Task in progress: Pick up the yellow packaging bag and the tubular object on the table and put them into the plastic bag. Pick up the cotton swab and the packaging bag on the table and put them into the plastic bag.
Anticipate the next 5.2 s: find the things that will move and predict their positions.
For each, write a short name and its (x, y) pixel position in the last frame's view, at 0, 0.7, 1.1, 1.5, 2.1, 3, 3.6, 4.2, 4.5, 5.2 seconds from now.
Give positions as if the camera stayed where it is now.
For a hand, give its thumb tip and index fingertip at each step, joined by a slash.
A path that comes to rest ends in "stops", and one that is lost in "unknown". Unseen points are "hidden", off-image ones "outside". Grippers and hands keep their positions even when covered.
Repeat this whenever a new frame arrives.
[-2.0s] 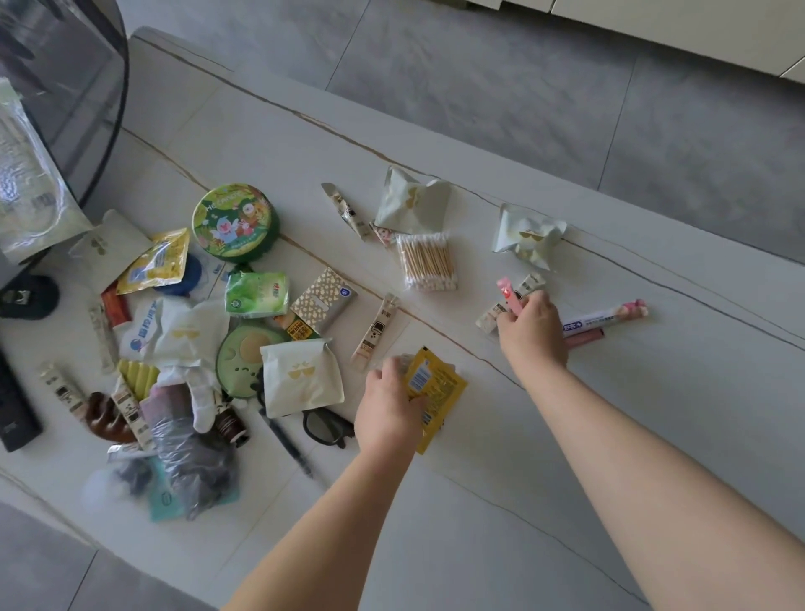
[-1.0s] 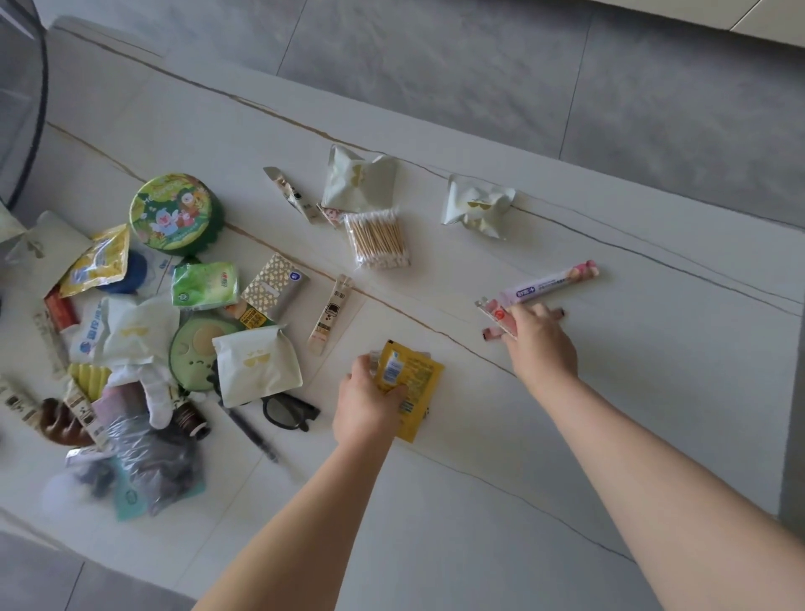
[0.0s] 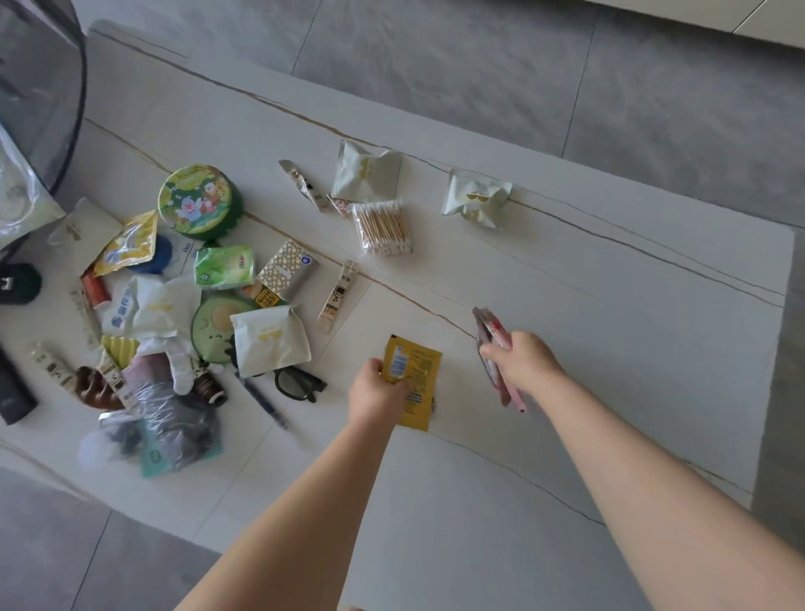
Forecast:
yellow packets: (413, 379) (190, 471) outside outside outside outside outside outside outside hidden
bunch of pink stick packets: (498, 357) (204, 538) hidden hidden hidden outside hidden hidden hidden hidden
left hand: (410, 377)/(396, 369) (6, 608)/(6, 586) unknown
right hand: (484, 347)/(489, 358) (143, 523)/(133, 522) unknown

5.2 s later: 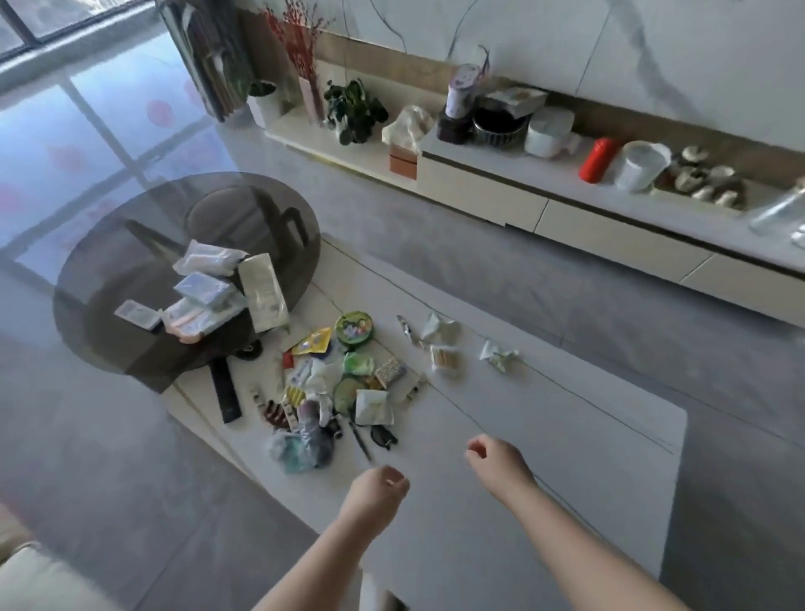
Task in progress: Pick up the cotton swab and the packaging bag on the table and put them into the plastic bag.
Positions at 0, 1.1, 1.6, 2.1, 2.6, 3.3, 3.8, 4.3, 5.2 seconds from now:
pack of cotton swabs: (444, 359) (442, 357) (445, 361) (416, 351) (416, 357) (412, 357) (396, 382) (401, 376) (175, 490)
crumpled white pouch: (498, 357) (498, 357) (491, 354) (446, 325) (433, 330) (455, 371) (441, 390) (448, 384) (243, 460)
pale white pouch: (439, 328) (439, 328) (439, 328) (439, 328) (427, 339) (444, 375) (430, 394) (435, 385) (207, 477)
patterned tissue pack: (389, 370) (389, 370) (389, 370) hidden hidden hidden hidden hidden (180, 537)
left hand: (406, 479)/(408, 485) (441, 363)/(432, 356) (444, 359)/(429, 352) (413, 349)/(405, 350) (410, 354)/(403, 354) (404, 354)/(396, 357) (392, 381)/(382, 375) (399, 379)/(390, 372) (153, 535)/(160, 520)
right hand: (469, 450)/(468, 449) (475, 364)/(486, 354) (475, 366)/(484, 344) (449, 330)/(452, 322) (433, 350)/(435, 322) (448, 381)/(459, 372) (432, 403)/(447, 396) (433, 396)/(449, 391) (225, 492)/(252, 427)

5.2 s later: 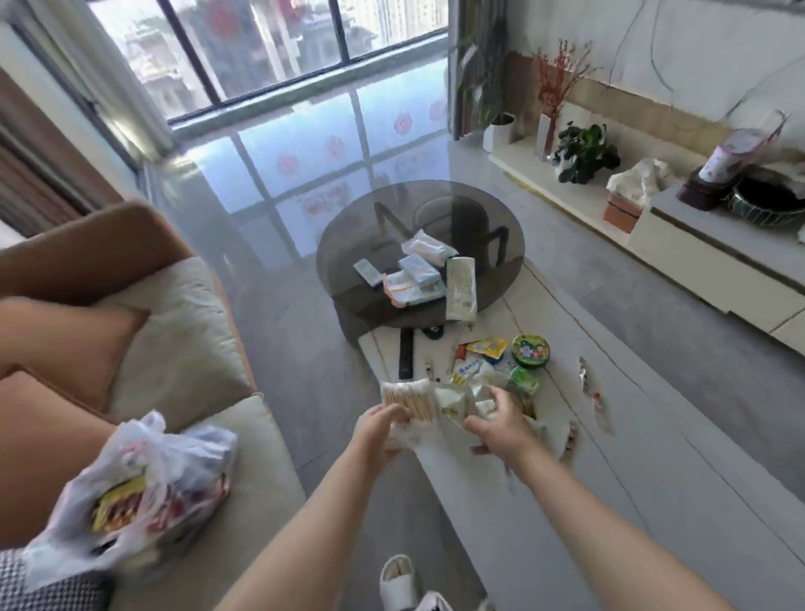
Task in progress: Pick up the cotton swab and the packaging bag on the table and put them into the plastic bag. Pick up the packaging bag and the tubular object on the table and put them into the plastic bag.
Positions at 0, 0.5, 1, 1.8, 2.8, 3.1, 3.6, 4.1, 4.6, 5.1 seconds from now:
pack of cotton swabs: (411, 402) (219, 422) (79, 514) (80, 510) (106, 481) (106, 481) (106, 481) hidden hidden hidden
crumpled white pouch: (483, 403) (265, 391) (92, 435) (62, 447) (41, 462) hidden hidden hidden hidden hidden
pale white pouch: (454, 402) (249, 400) (80, 455) (49, 463) (18, 473) hidden hidden hidden hidden hidden
patterned tissue pack: (405, 435) (223, 451) (102, 528) hidden (108, 512) (108, 512) (108, 512) hidden hidden hidden
left hand: (407, 421)/(413, 414) (190, 434)/(199, 434) (40, 531)/(49, 524) (50, 493)/(52, 519) (50, 492)/(62, 486) (118, 468)/(122, 474) (317, 409)/(317, 421) (485, 437)/(482, 451) (532, 430)/(529, 431) (522, 427)/(510, 424)
right hand: (460, 419)/(480, 385) (257, 404)/(275, 382) (96, 454)/(110, 439) (74, 449)/(83, 433) (83, 455)/(96, 440) (154, 445)/(170, 448) (348, 412)/(357, 418) (539, 450)/(537, 461) (583, 450)/(580, 456) (559, 442)/(573, 440)

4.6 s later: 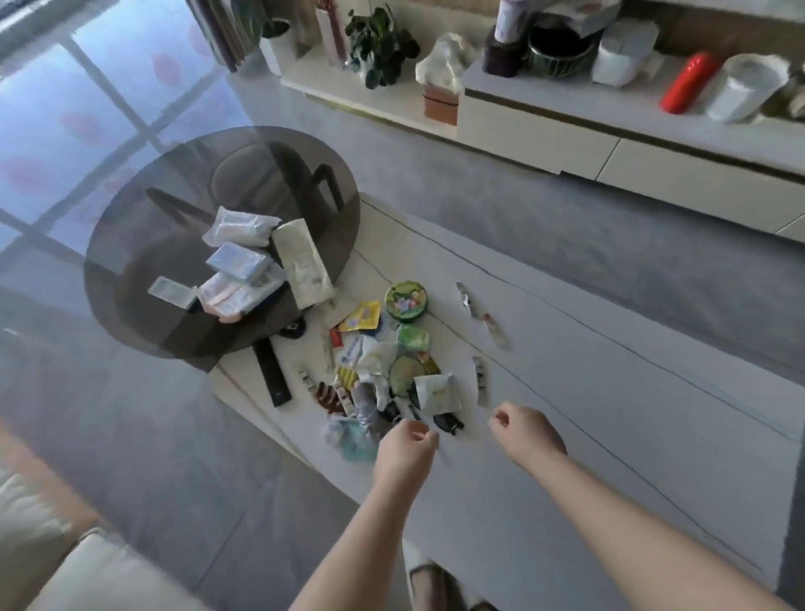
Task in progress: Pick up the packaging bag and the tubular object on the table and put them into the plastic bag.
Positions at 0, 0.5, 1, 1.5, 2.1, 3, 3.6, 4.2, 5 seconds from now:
flat white pouch: (436, 393) (436, 393) (439, 390) (454, 363) (464, 365) (444, 347) (423, 352) (390, 393) outside
green tissue pack: (413, 339) (413, 339) (413, 339) (413, 339) (413, 339) (410, 331) (403, 330) (353, 388) outside
bunch of white stick sachets: (479, 379) (479, 379) (474, 371) (495, 324) (479, 306) (490, 345) (472, 363) (437, 371) outside
left hand: (434, 429)/(432, 427) (429, 395)/(416, 396) (434, 383)/(416, 385) (448, 354)/(447, 359) (449, 356)/(448, 363) (434, 329)/(431, 338) (414, 330)/(408, 332) (368, 382)/(331, 369) outside
right hand: (497, 415)/(495, 419) (470, 390)/(482, 378) (474, 378)/(481, 370) (492, 328)/(500, 321) (474, 309)/(485, 305) (482, 343)/(486, 344) (470, 366)/(471, 364) (428, 386)/(429, 376) outside

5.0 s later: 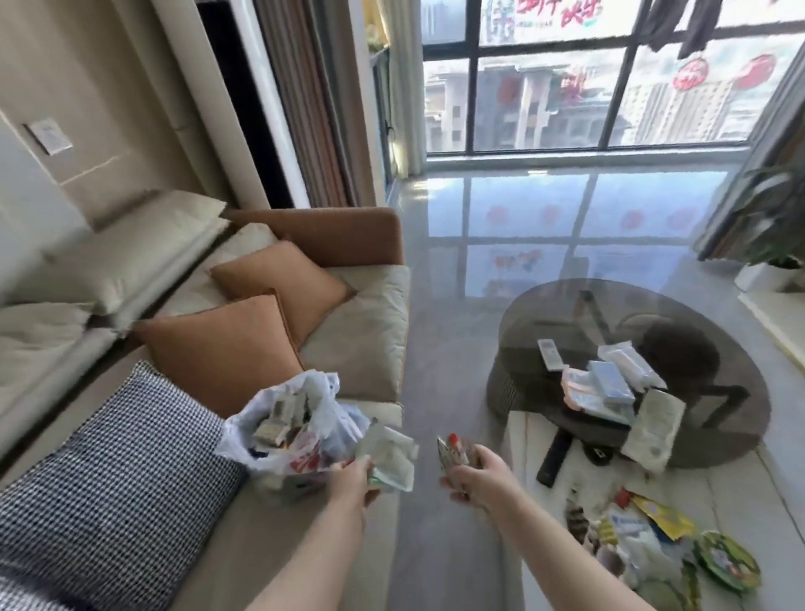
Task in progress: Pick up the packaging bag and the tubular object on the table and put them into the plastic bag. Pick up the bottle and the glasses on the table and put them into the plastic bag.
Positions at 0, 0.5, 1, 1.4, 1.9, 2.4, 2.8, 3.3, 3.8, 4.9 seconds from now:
flat white pouch: (390, 455) (273, 432) (240, 430) (283, 428) (297, 440) (297, 440) (297, 440) hidden hidden hidden
green tissue pack: (372, 475) (284, 450) (217, 432) (267, 434) (289, 458) (289, 458) (289, 458) (289, 458) hidden hidden
bunch of white stick sachets: (454, 457) (352, 412) (319, 402) (312, 415) (330, 452) (330, 452) (330, 452) hidden hidden hidden
white plastic bag: (292, 431) (292, 431) (292, 431) (292, 431) (309, 444) (313, 439) (304, 425) (302, 444) (291, 432) (275, 446)
left hand: (374, 467)/(374, 459) (250, 440)/(247, 431) (217, 425)/(206, 421) (263, 414)/(253, 416) (238, 412)/(226, 407) (234, 403)/(233, 411) (195, 394)/(204, 403) (194, 425)/(200, 436) (194, 416)/(193, 411) (467, 441)/(462, 444)
right hand: (453, 476)/(451, 460) (314, 424)/(310, 409) (283, 386)/(287, 381) (285, 385)/(288, 387) (306, 369)/(302, 359) (312, 372)/(315, 361) (328, 338)/(322, 339) (318, 368)/(322, 357) (327, 373)/(322, 352) (509, 464)/(514, 460)

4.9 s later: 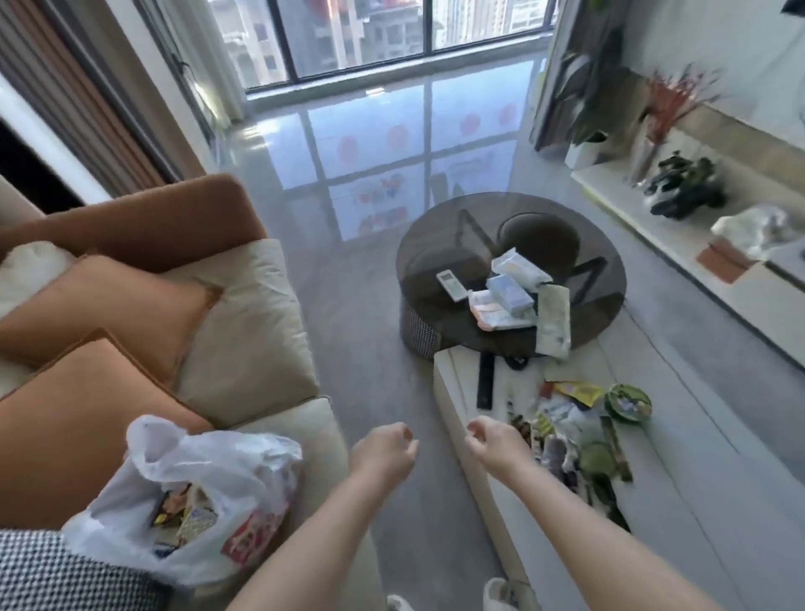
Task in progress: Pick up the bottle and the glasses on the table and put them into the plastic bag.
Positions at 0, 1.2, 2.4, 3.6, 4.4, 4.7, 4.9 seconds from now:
pink bottle in gray wrap: hidden (552, 460) (522, 457) (503, 443) (362, 476) (230, 536) (146, 561)
black sunglasses: (606, 498) (608, 491) (584, 494) (568, 454) (445, 455) (318, 481) (224, 493)
black pen: hidden (591, 505) hidden hidden (416, 439) (299, 465) (218, 472)
left hand: (417, 436)/(412, 438) (554, 478)/(537, 456) (533, 459)/(517, 454) (522, 450)/(510, 449) (379, 463)/(383, 463) (240, 525)/(252, 520) (169, 551)/(189, 544)
right hand: (465, 435)/(466, 426) (610, 513)/(618, 503) (583, 509)/(593, 512) (565, 477)/(563, 473) (431, 469)/(429, 457) (319, 485)/(316, 478) (245, 493)/(242, 485)

